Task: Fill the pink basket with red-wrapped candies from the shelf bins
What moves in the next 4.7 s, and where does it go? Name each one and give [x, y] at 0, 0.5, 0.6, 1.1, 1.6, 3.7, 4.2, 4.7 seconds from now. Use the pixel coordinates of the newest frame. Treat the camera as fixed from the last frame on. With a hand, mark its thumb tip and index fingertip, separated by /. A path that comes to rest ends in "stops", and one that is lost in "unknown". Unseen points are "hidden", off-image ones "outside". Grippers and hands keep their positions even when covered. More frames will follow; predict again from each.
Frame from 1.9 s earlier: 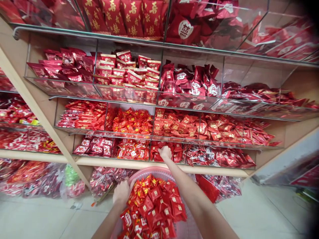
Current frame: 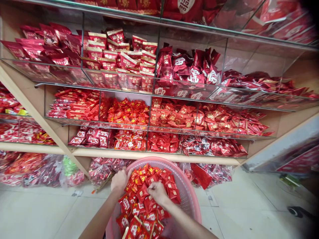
red-wrapped candy: hidden hidden hidden hidden hidden hidden [158, 147] [159, 167]
right hand: [149, 190]/[149, 194] [155, 170]/[154, 175] [158, 159]/[156, 162] [161, 137]/[160, 138] [159, 136]/[159, 139] unknown

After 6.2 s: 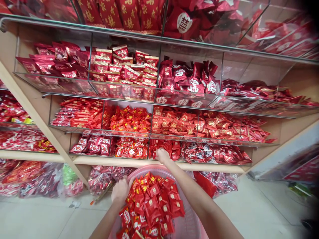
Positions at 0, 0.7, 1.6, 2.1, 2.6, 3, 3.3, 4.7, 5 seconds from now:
red-wrapped candy: hidden [162, 161] [165, 186] hidden hidden hidden hidden hidden hidden

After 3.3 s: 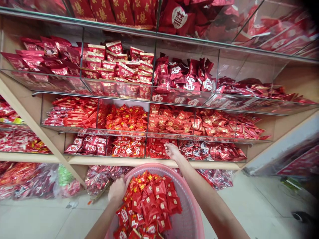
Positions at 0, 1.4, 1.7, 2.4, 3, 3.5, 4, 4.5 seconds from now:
red-wrapped candy: hidden hidden hidden [164, 153] [164, 151] [176, 181] hidden hidden

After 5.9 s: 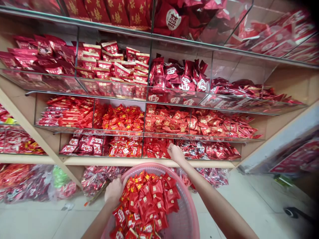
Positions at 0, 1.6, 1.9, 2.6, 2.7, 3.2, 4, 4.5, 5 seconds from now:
red-wrapped candy: [167, 149] [149, 186] hidden hidden hidden hidden hidden hidden hidden
red-wrapped candy: hidden hidden hidden [164, 150] [164, 149] [166, 157] [164, 176] [172, 187] hidden
right hand: [169, 150]/[169, 150] [150, 186]/[151, 189] [163, 166]/[163, 167] [166, 144]/[166, 145] [166, 144]/[167, 145] [166, 152]/[168, 156] [170, 178]/[172, 182] [178, 188]/[181, 194] [176, 196]/[178, 199]

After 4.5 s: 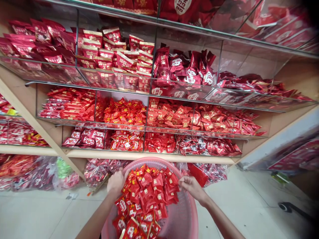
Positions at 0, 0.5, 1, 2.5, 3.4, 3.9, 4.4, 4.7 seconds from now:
right hand: [178, 181]/[181, 187] [176, 188]/[178, 192] [173, 187]/[176, 190] [175, 145]/[174, 146] [168, 169]/[170, 175] [174, 173]/[175, 179] [169, 177]/[171, 182] [178, 174]/[179, 179]

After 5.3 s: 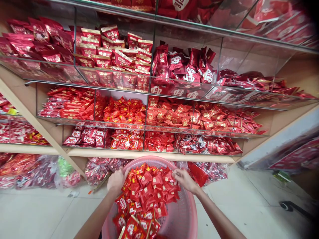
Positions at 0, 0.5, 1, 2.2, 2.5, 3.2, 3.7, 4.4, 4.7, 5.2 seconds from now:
red-wrapped candy: hidden hidden [165, 148] [155, 151] [157, 172] hidden hidden hidden hidden hidden
left hand: [129, 169]/[122, 169] [129, 169]/[123, 170] [129, 169]/[123, 171] [129, 169]/[123, 172] [129, 169]/[122, 171] [132, 169]/[126, 160] [147, 196]/[154, 177] [145, 189]/[150, 173] [143, 188]/[148, 173] [143, 189]/[147, 174]
right hand: [172, 174]/[175, 178] [170, 174]/[172, 179] [166, 146]/[168, 149] [161, 154]/[162, 154] [161, 174]/[162, 176] [172, 196]/[174, 199] [169, 207]/[173, 211] [158, 199]/[159, 201] [154, 194]/[157, 196] [154, 191]/[157, 195]

